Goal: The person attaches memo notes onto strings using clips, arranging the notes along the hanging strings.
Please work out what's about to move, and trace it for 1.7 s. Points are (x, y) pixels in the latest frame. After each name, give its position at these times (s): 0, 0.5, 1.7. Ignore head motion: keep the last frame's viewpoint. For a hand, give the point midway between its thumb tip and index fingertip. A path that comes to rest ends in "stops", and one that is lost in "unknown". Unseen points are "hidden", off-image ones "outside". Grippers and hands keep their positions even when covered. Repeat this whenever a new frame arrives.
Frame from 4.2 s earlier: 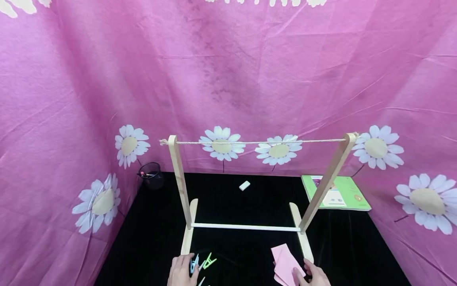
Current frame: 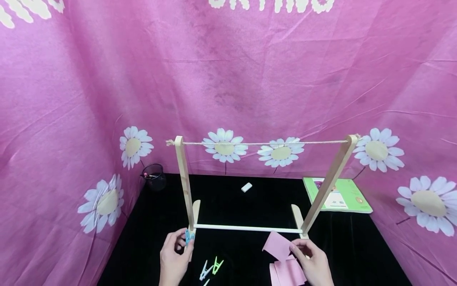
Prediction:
blue clip: (189, 237) (185, 208) (184, 133)
pink memo note: (277, 246) (266, 231) (230, 192)
left hand: (192, 238) (188, 209) (184, 128)
right hand: (298, 248) (284, 229) (247, 183)

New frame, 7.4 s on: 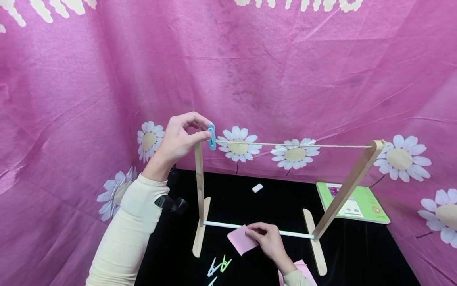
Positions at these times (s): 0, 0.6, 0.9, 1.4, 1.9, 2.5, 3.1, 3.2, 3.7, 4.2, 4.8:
pink memo note: (243, 240) (236, 195) (231, 178) (223, 164) (220, 162) (217, 164) (217, 158) (216, 155) stops
left hand: (214, 131) (214, 130) (214, 130) (216, 132) (216, 136) (217, 139) (217, 132) (217, 131) (198, 131) (178, 206) (211, 254)
right hand: (251, 233) (249, 188) (246, 170) (240, 155) (237, 155) (236, 156) (234, 151) (234, 150) (256, 163) (305, 223) (319, 272)

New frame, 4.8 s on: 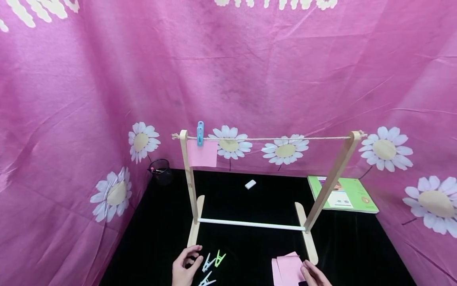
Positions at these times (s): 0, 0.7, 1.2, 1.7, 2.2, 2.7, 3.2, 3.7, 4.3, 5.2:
gray clip: (208, 263) (208, 263) (208, 261) (207, 261) (209, 257) (212, 255) (213, 249) (213, 221) (219, 184) (222, 141)
pink memo note: (291, 269) (291, 269) (291, 269) (288, 270) (289, 269) (290, 267) (289, 261) (279, 247) (262, 225) (246, 203)
left hand: (203, 255) (213, 259) (215, 261) (214, 261) (213, 258) (216, 256) (218, 249) (216, 222) (219, 183) (224, 134)

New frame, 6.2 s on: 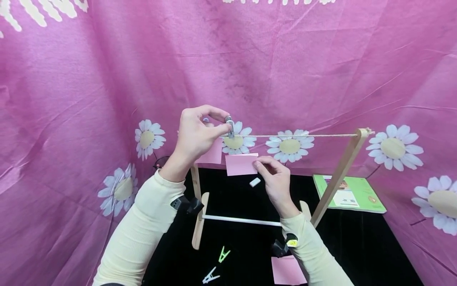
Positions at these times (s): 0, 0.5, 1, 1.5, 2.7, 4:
pink memo note: (241, 164) (240, 155) stops
right hand: (259, 162) (258, 154) (256, 152) (256, 150) (258, 151) (258, 155)

